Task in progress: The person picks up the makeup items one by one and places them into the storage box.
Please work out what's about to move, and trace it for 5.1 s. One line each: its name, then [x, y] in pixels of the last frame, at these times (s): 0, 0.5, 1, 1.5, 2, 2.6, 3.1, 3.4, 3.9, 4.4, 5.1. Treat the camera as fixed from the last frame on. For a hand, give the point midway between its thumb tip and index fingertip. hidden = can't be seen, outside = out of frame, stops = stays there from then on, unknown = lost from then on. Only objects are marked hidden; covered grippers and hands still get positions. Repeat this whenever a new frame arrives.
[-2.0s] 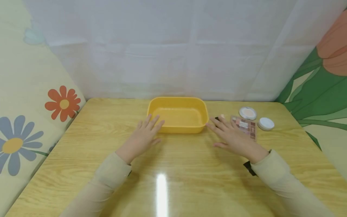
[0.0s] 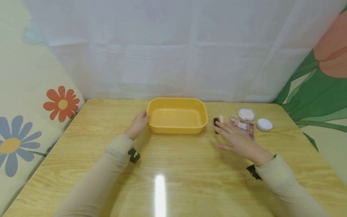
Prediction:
right hand: [217, 137] [222, 138] [230, 135] [238, 134] [243, 130] [245, 129] [246, 128] [244, 128] [244, 129] [245, 128] [251, 130]

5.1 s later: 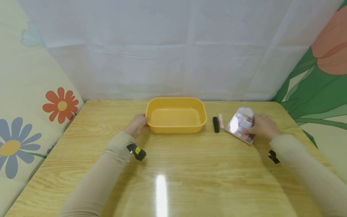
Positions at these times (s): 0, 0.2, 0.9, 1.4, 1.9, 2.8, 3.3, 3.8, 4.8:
rectangular eyeshadow palette: [241, 128] [243, 128] [247, 131] [247, 130] [244, 127] [236, 122] [232, 120] [225, 118] [216, 115]
right hand: [250, 129] [253, 129] [260, 130] [260, 129] [258, 128] [250, 124] [245, 122] [238, 120] [227, 118]

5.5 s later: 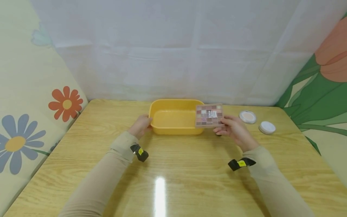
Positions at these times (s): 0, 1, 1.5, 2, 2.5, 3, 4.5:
rectangular eyeshadow palette: [209, 115] [200, 114] [195, 114] [190, 113] [186, 112] [182, 113] [173, 115]
right hand: [221, 118] [211, 117] [207, 116] [202, 115] [195, 113] [192, 113] [180, 114]

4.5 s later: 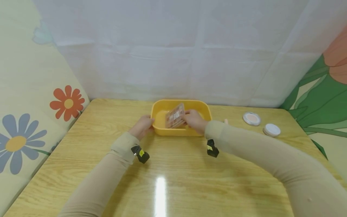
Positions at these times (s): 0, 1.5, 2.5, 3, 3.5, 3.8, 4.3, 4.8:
rectangular eyeshadow palette: [176, 116] [171, 118] [169, 120] stops
right hand: [182, 115] [181, 125] [182, 129] [187, 124] [197, 115] [204, 117] [216, 117] [226, 119]

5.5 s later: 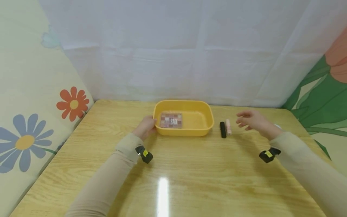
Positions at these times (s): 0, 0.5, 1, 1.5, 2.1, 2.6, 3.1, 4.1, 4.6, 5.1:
right hand: [241, 117] [251, 116] [255, 119] unknown

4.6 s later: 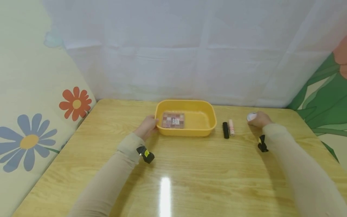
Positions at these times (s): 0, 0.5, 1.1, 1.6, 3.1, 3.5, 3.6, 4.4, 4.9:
round pink blush compact: [254, 118] [254, 120] [254, 120] [254, 120] [236, 119] [232, 119] [230, 119] [219, 119] [209, 118]
right hand: [257, 121] [257, 123] [256, 124] [256, 123] [239, 120] [234, 120] [232, 120] [221, 120] [209, 118]

